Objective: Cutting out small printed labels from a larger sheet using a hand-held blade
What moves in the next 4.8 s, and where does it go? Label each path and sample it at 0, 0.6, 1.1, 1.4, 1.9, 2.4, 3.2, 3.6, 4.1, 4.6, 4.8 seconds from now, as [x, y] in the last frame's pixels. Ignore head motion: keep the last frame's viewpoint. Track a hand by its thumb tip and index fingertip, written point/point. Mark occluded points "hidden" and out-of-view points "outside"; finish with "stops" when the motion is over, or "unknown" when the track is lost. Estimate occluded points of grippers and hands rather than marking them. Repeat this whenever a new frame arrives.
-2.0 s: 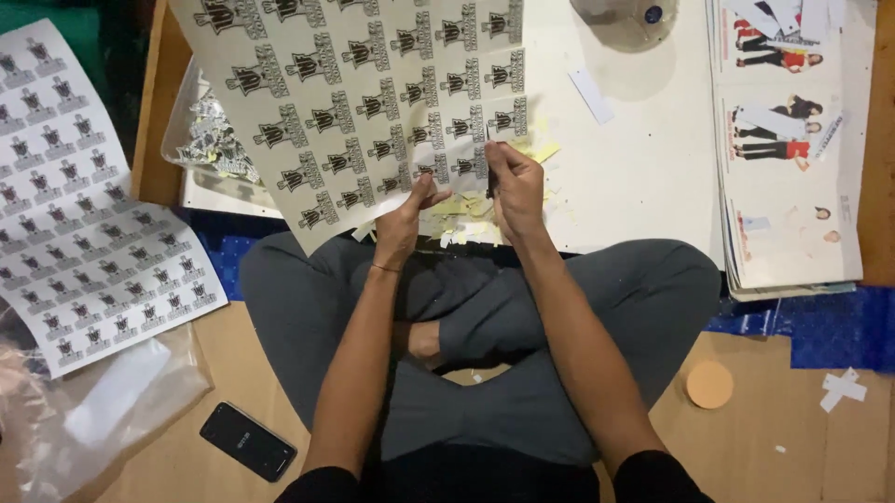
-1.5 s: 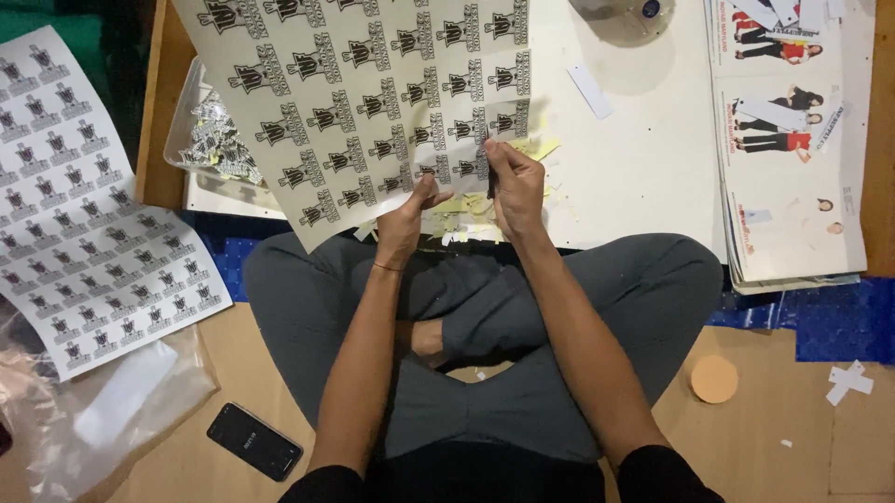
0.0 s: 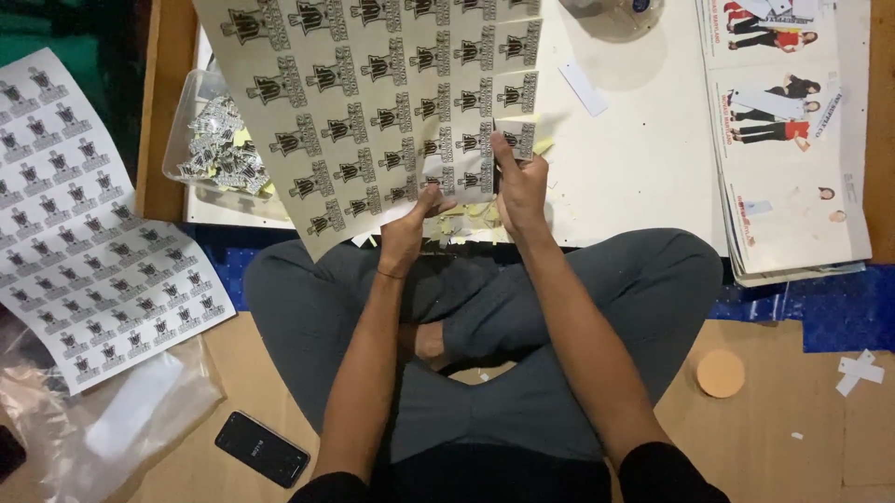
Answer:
large printed label sheet: [378, 105] [376, 102] [373, 101] [364, 100] [361, 100] [374, 99] [386, 96] [384, 95] [391, 99] stops
small black snips: [496, 156] [496, 160] [495, 162] [493, 178] [535, 164] [498, 148] [504, 161] [502, 155] [509, 154] stops
small printed label: [516, 140] [514, 140] [512, 141] [502, 144] [508, 157] hidden hidden hidden hidden hidden hidden
small printed label: [517, 95] [516, 93] [514, 90] [508, 85] [504, 82] [514, 90] [525, 100] [524, 95] [531, 100] stops
small printed label: [520, 46] [517, 44] [515, 41] [505, 33] [502, 29] [514, 41] [527, 50] [525, 45] [534, 51] stops
left hand: [429, 212]/[434, 192] [434, 203]/[425, 183] [434, 204]/[425, 186] [430, 199]/[423, 183] [431, 196]/[432, 191] [436, 203]/[435, 193] [441, 200]/[433, 181] [439, 200]/[431, 181] [443, 207]/[441, 197] [447, 204]/[448, 203] [438, 206]/[438, 202]
right hand: [497, 140]/[495, 142] [495, 145]/[496, 145] [493, 142]/[496, 140] [490, 146]/[505, 135] [517, 150]/[517, 138] [499, 130]/[494, 113] [504, 139]/[493, 144] [506, 128]/[495, 123] [511, 120]/[503, 131] [507, 113]/[505, 146] [509, 113]/[506, 135]

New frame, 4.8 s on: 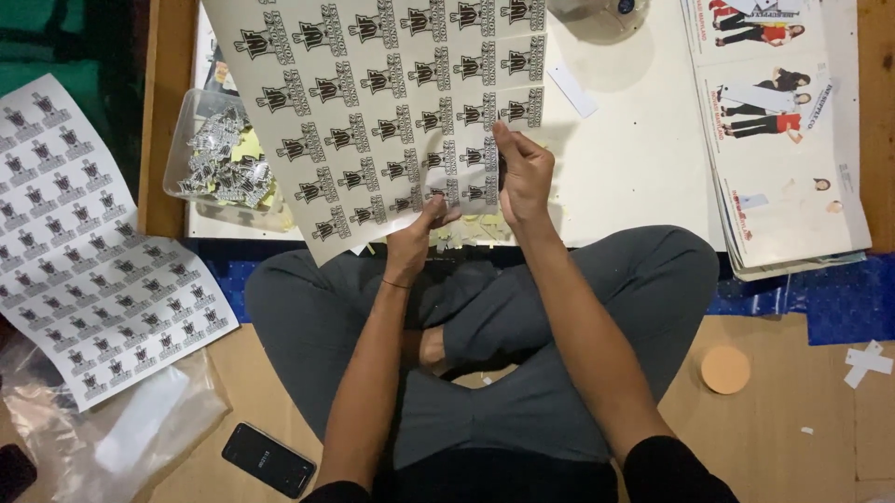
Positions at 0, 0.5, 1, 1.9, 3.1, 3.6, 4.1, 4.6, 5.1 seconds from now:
small black snips: [501, 161] [505, 155] [509, 150] [505, 160] [495, 120] [499, 125] [500, 128] [508, 120] [514, 118]
small printed label: [523, 109] [527, 113] [532, 120] [528, 128] hidden hidden hidden hidden hidden
small printed label: [523, 61] [528, 66] [532, 73] [517, 60] [517, 60] [517, 58] [520, 62] [533, 68] [539, 70]
right hand: [496, 120]/[493, 141] [496, 120]/[509, 154] [503, 112]/[507, 122] [500, 118]/[500, 135] [492, 82]/[499, 123] [493, 85]/[488, 90] [497, 92]/[493, 97] [504, 83]/[508, 108] [510, 76]/[507, 88]

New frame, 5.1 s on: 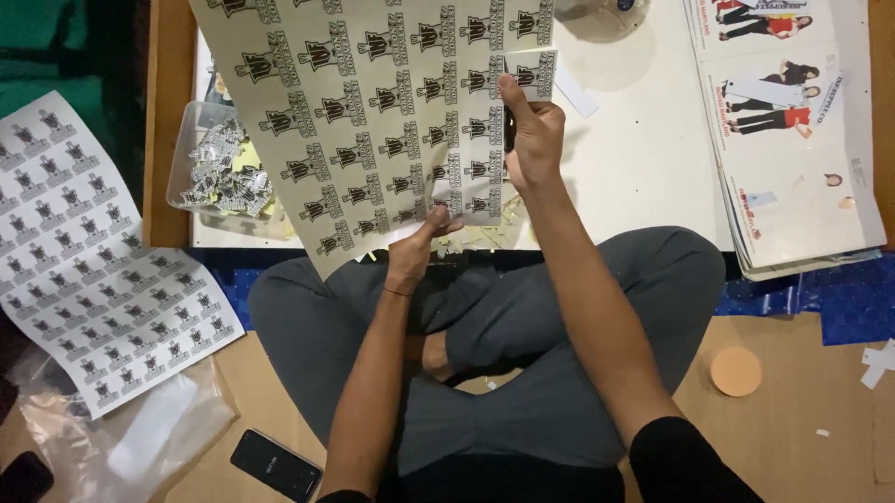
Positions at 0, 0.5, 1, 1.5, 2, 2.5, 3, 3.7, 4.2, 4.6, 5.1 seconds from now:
large printed label sheet: [380, 115] [383, 114] [349, 117] [375, 114] [377, 109] [369, 111] [372, 112] [374, 112] [374, 113] [354, 109] [359, 113]
small black snips: [509, 123] [509, 125] [508, 118] [506, 110] [502, 109] [494, 94] [510, 90] [519, 82] [520, 83] [518, 113] [517, 113]
small printed label: [531, 75] [532, 78] [505, 152] [507, 168] stops
small printed label: [531, 24] [534, 26] [492, 9] [524, 15] [525, 16] [518, 17] [530, 23] [546, 26] [547, 32] [531, 63] hidden
left hand: [439, 233]/[441, 207] [438, 207]/[440, 206] [426, 217]/[428, 208] [436, 230]/[438, 200] [436, 232]/[441, 204] [436, 207]/[446, 212] [425, 239]/[443, 208] [421, 233]/[445, 218] [444, 220]/[444, 217] [434, 223]/[434, 204] [436, 212]/[440, 214]
right hand: [504, 81]/[501, 93] [505, 83]/[504, 76] [498, 191]/[517, 168] [498, 78]/[492, 65] [491, 76]/[495, 60] [487, 47]/[488, 74] [503, 45]/[498, 67] [513, 33]/[528, 75] [515, 31]/[516, 31] [503, 66]/[502, 79] [503, 80]/[493, 87]

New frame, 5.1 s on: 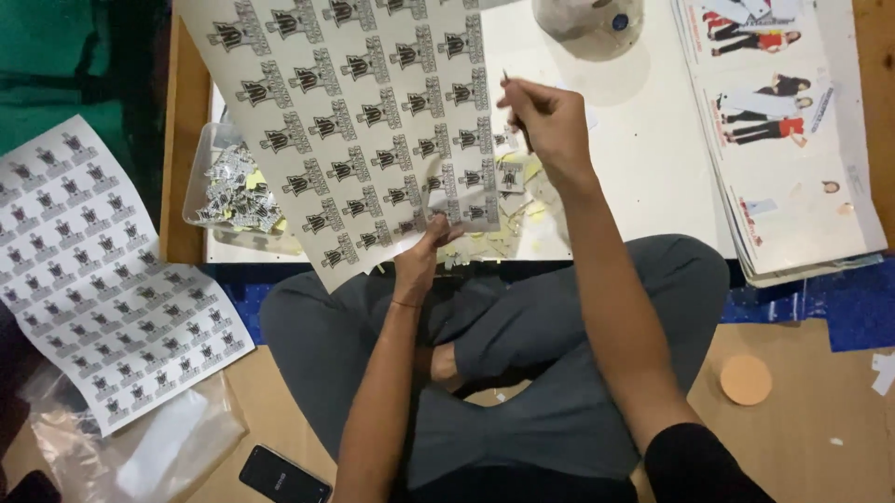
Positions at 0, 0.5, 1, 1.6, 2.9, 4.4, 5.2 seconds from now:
large printed label sheet: [366, 123] [364, 115] [361, 117] [365, 123] [376, 121] [716, 62] [750, 102]
small black snips: [520, 119] [497, 60] [496, 53] [499, 47] [517, 23] hidden [641, 133]
left hand: [442, 217]/[446, 220] [436, 219]/[442, 209] [437, 210]/[452, 217] [439, 213]/[450, 214] [440, 216]/[450, 209] [485, 225]/[486, 209] [493, 221]/[497, 211]
right hand: [506, 87]/[496, 94] [486, 5]/[474, 2] [481, 0]/[473, 10] outside outside [801, 104]/[784, 120] [629, 120]/[625, 111]

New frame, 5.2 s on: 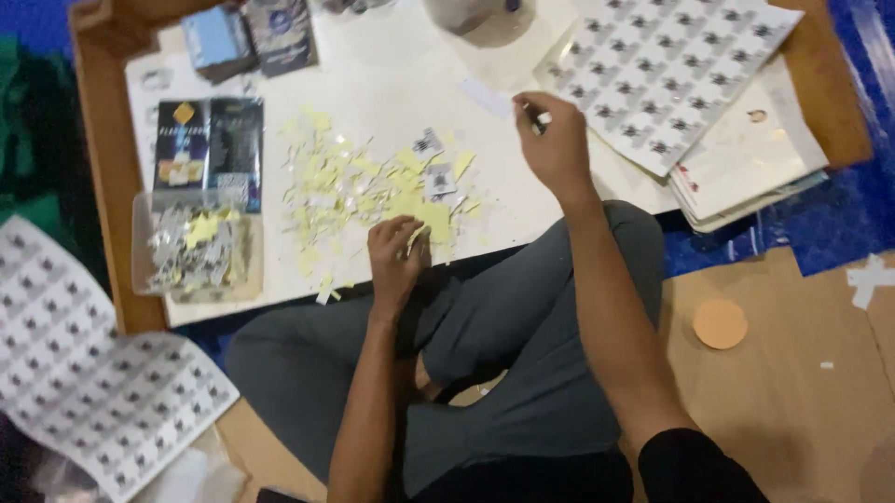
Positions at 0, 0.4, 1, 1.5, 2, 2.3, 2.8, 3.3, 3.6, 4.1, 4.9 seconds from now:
small black snips: [533, 119] [421, 204] [400, 210] [397, 207] [380, 229] [380, 233] [373, 232] [371, 232] [372, 232] [374, 232] [382, 234]
small printed label: hidden hidden [367, 222] [355, 213] [328, 213] [325, 213] [333, 214] [335, 214] [336, 212] [337, 213] [346, 214]
left hand: [423, 232]/[423, 222] [402, 228]/[397, 218] [349, 219]/[357, 209] [357, 223]/[348, 215] [336, 224]/[318, 217] [333, 223]/[312, 218] [343, 223]/[322, 217] [344, 224]/[322, 217] [345, 223]/[323, 217] [346, 224]/[325, 217] [353, 225]/[331, 217]
right hand: [517, 110]/[513, 101] [421, 219]/[417, 197] [380, 221]/[376, 218] [371, 214]/[372, 201] [372, 220]/[360, 208] [371, 222]/[360, 209] [368, 219]/[369, 239] [368, 220]/[371, 243] [369, 220]/[372, 242] [371, 220]/[371, 238] [370, 218]/[371, 212]

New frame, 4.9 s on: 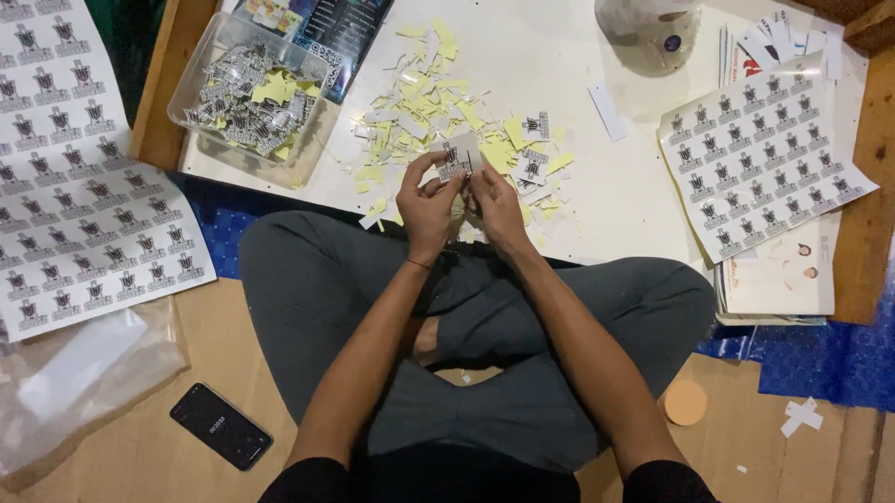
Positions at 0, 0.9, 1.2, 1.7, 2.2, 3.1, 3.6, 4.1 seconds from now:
small black snips: [474, 193] [479, 187] [480, 187] [482, 189] [514, 159] [488, 171] [469, 172] [465, 182]
small printed label: [459, 156] [466, 160] [467, 161] [467, 168] [452, 174] [453, 165] [439, 156] [445, 149]
left hand: [459, 171]/[444, 152] [467, 176]/[454, 155] [472, 180]/[457, 157] [475, 183]/[458, 160] [460, 181]/[457, 151] [432, 158]/[446, 147] [431, 155]/[435, 135] [444, 155]/[436, 133]
right hand: [477, 172]/[471, 166] [484, 171]/[476, 157] [486, 170]/[476, 159] [485, 167]/[482, 151] [483, 161]/[509, 134] [463, 175]/[465, 174] [480, 169]/[455, 171] [469, 175]/[456, 164]

